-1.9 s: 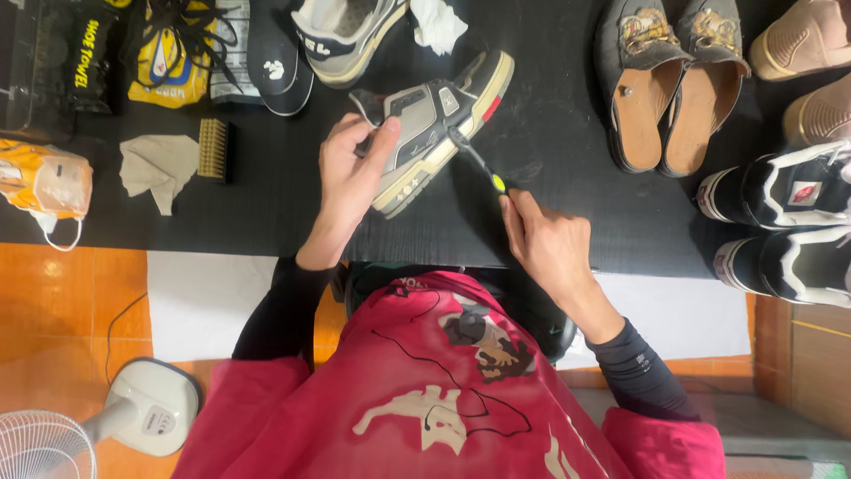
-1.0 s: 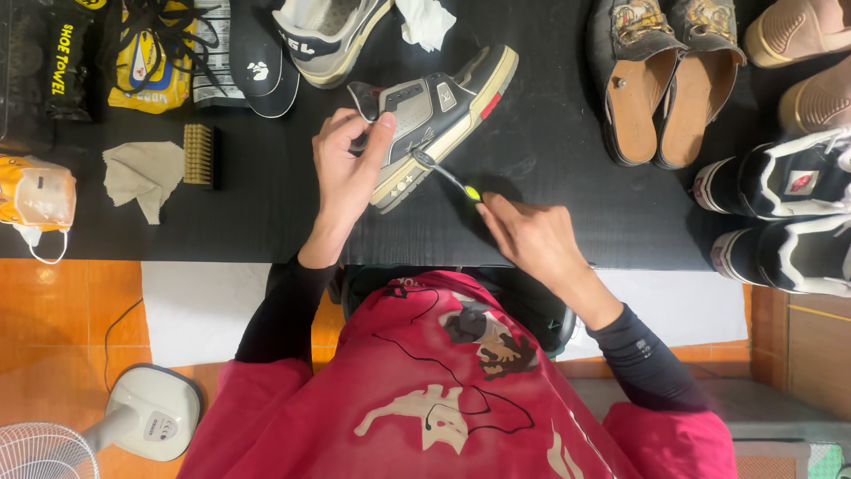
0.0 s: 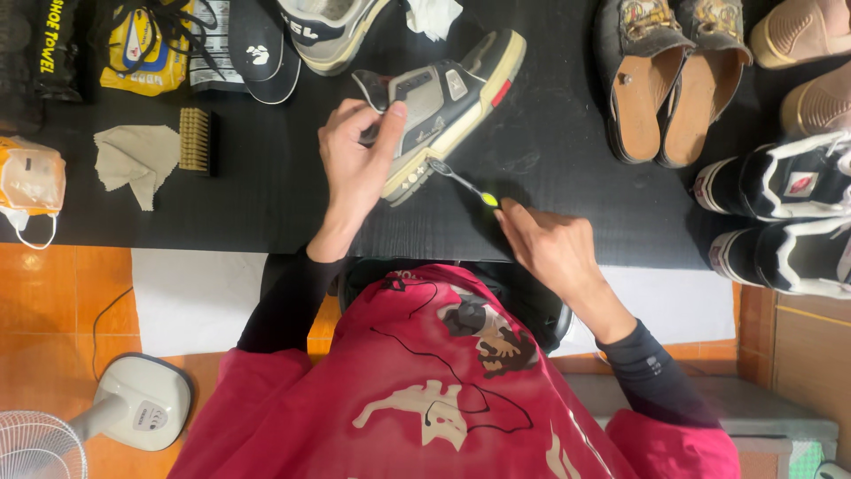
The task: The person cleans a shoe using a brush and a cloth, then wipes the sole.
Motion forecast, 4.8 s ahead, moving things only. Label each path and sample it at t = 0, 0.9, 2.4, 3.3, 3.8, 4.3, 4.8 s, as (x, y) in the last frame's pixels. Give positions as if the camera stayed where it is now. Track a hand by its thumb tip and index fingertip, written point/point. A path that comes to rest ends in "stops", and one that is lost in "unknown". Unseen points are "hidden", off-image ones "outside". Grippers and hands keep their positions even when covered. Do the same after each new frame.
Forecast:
black and green toothbrush: (479, 193) (464, 202) (490, 168) (454, 207) (470, 193) (470, 190) (478, 188)
right hand: (497, 214)/(504, 205) (485, 220)/(491, 208) (510, 191)/(518, 182) (481, 222)/(487, 211) (490, 207)/(499, 202) (491, 205)/(498, 200) (497, 208)/(503, 203)

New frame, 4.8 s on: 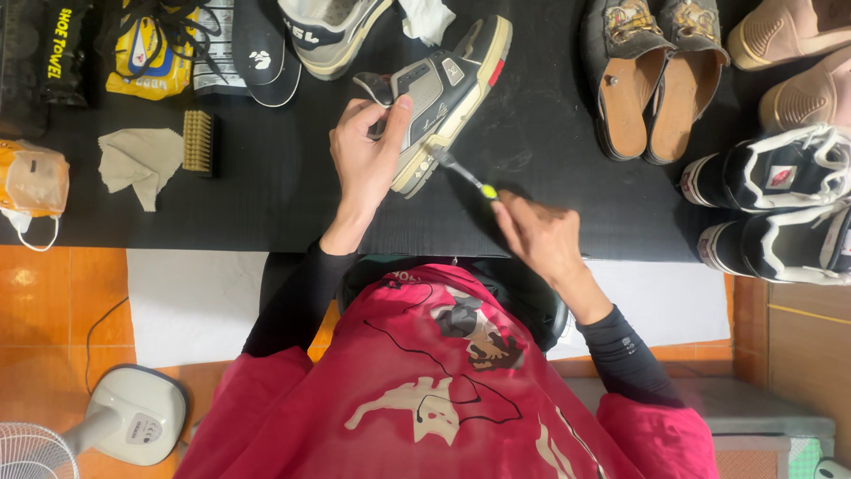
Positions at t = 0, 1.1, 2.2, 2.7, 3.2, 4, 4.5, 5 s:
grey and black sneaker: (440, 96) (446, 87) (420, 72) (414, 68) (411, 72) (420, 85) stops
black and green toothbrush: (479, 185) (600, 148) (643, 163) (648, 162) (649, 162) (668, 166) (832, 86) (655, 84)
left hand: (407, 100)/(399, 111) (433, 112)/(429, 102) (486, 92)/(492, 78) (478, 88)/(487, 76) (481, 95)/(490, 92) (644, 65)/(661, 50) (643, 203)/(630, 195) (430, 195)/(401, 164)
right hand: (498, 203)/(503, 199) (594, 176)/(581, 175) (636, 189)/(622, 185) (639, 190)/(625, 186) (642, 188)/(629, 184) (653, 191)/(641, 184) (781, 125)/(744, 129) (635, 119)/(613, 120)

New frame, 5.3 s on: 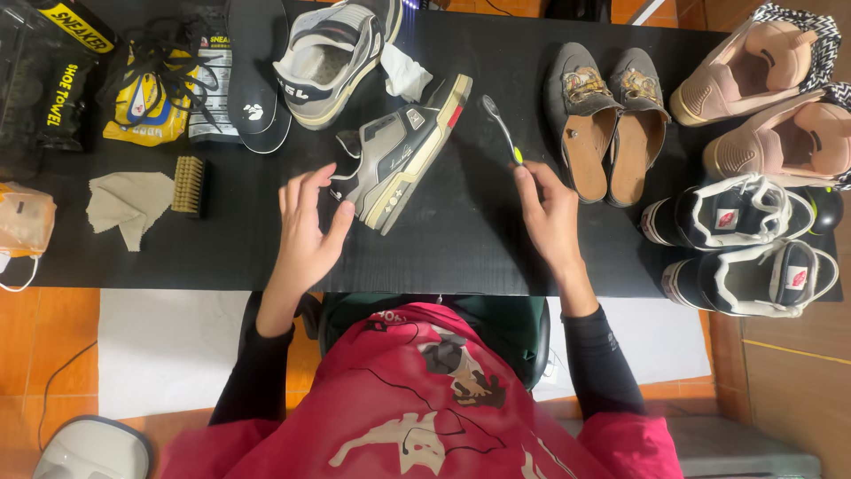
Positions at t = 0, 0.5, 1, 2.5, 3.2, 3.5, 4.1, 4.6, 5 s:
grey and black sneaker: (400, 149) (406, 157) (475, 106) (480, 65) (418, 67) (390, 91) (353, 171) (349, 178) (353, 180)
black and green toothbrush: (511, 144) (501, 135) (576, 147) (523, 112) (506, 157) (501, 159) (464, 178) (436, 172) (467, 165)
left hand: (350, 202)/(329, 164) (362, 201)/(355, 183) (477, 118)/(483, 102) outside/(487, 4) (409, 52)/(419, 53) (390, 125)/(375, 93) (317, 195)/(321, 170) (308, 203)/(316, 184) (317, 205)/(322, 185)
right hand: (521, 170)/(517, 166) (516, 157)/(516, 152) (583, 178)/(570, 173) (545, 136)/(550, 127) (525, 178)/(527, 170) (516, 181)/(519, 172) (478, 202)/(482, 197) (446, 200)/(449, 199) (470, 193)/(474, 193)

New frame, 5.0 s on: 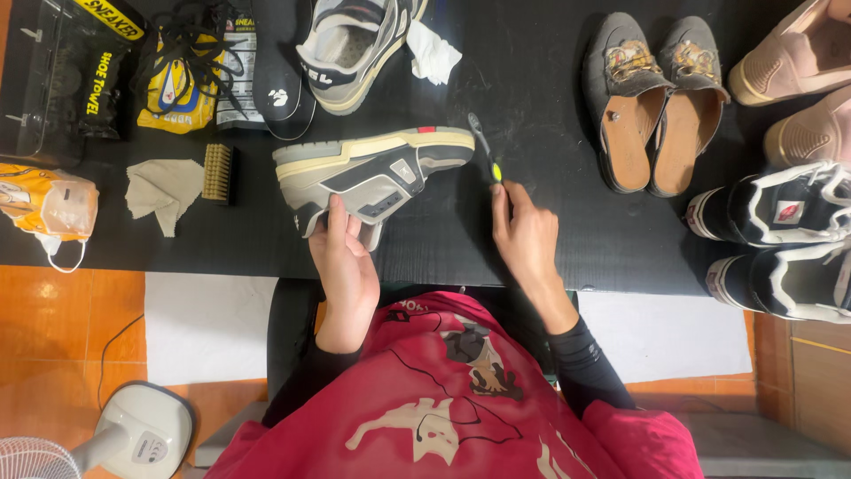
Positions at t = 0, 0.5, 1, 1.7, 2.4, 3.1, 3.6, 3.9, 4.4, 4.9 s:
grey and black sneaker: (370, 176) (364, 165) (360, 145) (423, 189) (428, 173) stops
black and green toothbrush: (491, 160) (492, 175) (523, 160) (476, 225) (555, 183) (600, 186) (515, 183) (494, 199) (548, 195) (543, 183)
left hand: (332, 203)/(337, 180) (335, 199)/(341, 174) (344, 192)/(316, 156) (395, 178)/(402, 176) (409, 201)/(375, 143) outside (410, 215)/(393, 184) (403, 191)/(387, 187) (244, 218)/(220, 204) (97, 203)/(79, 191)
right hand: (493, 190)/(497, 189) (503, 202)/(502, 200) (531, 190)/(521, 192) (492, 248)/(492, 244) (558, 215)/(552, 217) (588, 220)/(574, 217) (521, 214)/(518, 212) (495, 217)/(496, 212) (546, 218)/(555, 211) (546, 218)/(557, 209)

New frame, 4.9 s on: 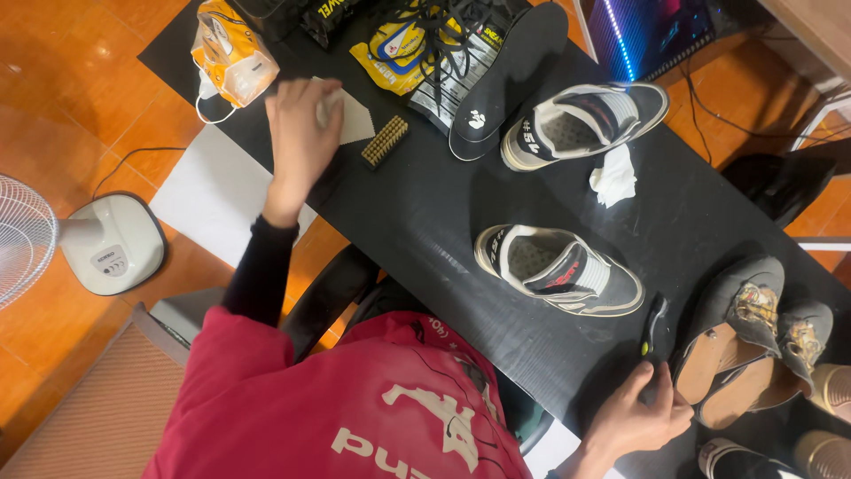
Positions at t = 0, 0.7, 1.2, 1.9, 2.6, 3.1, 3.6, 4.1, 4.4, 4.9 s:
black and green toothbrush: (652, 335) (673, 355) stops
black shoe towel packet: (330, 13) (384, 41) (599, 379) (551, 426) (549, 418) (558, 417) (563, 420) (561, 412) (558, 400) (529, 380)
left hand: (337, 100)/(336, 83) (351, 87)/(357, 73) (529, 355)/(549, 336) (584, 400)/(589, 390) (574, 389)/(574, 382) (578, 396)/(581, 379) (576, 405)/(584, 397) (569, 392)/(572, 385) (564, 376)/(564, 374) (531, 305)/(533, 311)
right hand: (647, 371)/(659, 370) (677, 389)/(680, 383) (665, 395)/(665, 386) (588, 397)/(592, 389) (588, 397)/(590, 396) (598, 398)/(604, 398) (585, 395)/(593, 397) (579, 389)/(583, 394) (583, 397)/(585, 390) (555, 419)/(564, 412)

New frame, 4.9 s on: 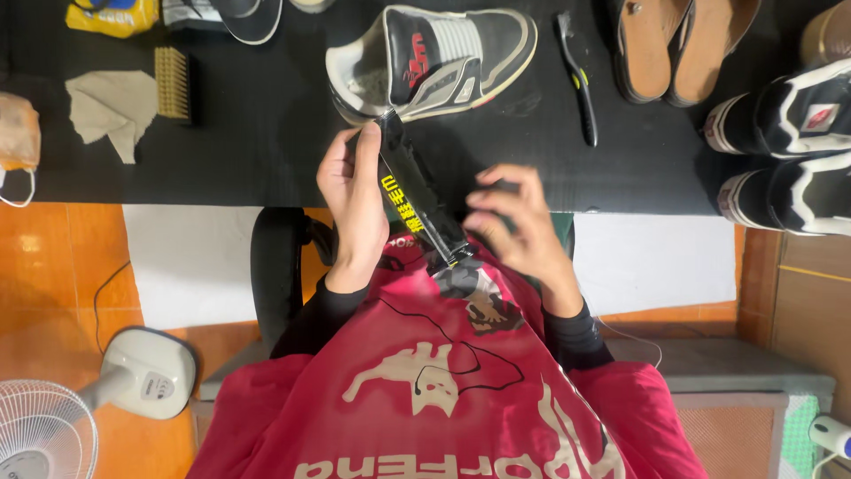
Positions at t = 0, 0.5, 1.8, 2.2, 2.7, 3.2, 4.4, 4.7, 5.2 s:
black shoe towel packet: (415, 197) (447, 192) (449, 215) (435, 211) (442, 216) (426, 198) (422, 197) (442, 183) (440, 175)
left hand: (371, 131)/(382, 135) (410, 191)/(395, 142) (457, 206)/(453, 195) (452, 206)/(448, 195) (455, 202)/(451, 194) (403, 142)/(405, 133) (415, 186)/(395, 161) (447, 196)/(414, 193) (430, 188)/(425, 188)
right hand: (473, 211)/(474, 198) (479, 178)/(483, 172) (468, 191)/(474, 187) (463, 199)/(469, 187) (466, 191)/(471, 188) (465, 184)/(466, 187) (448, 192)/(450, 182) (468, 180)/(473, 176) (472, 179)/(476, 180)

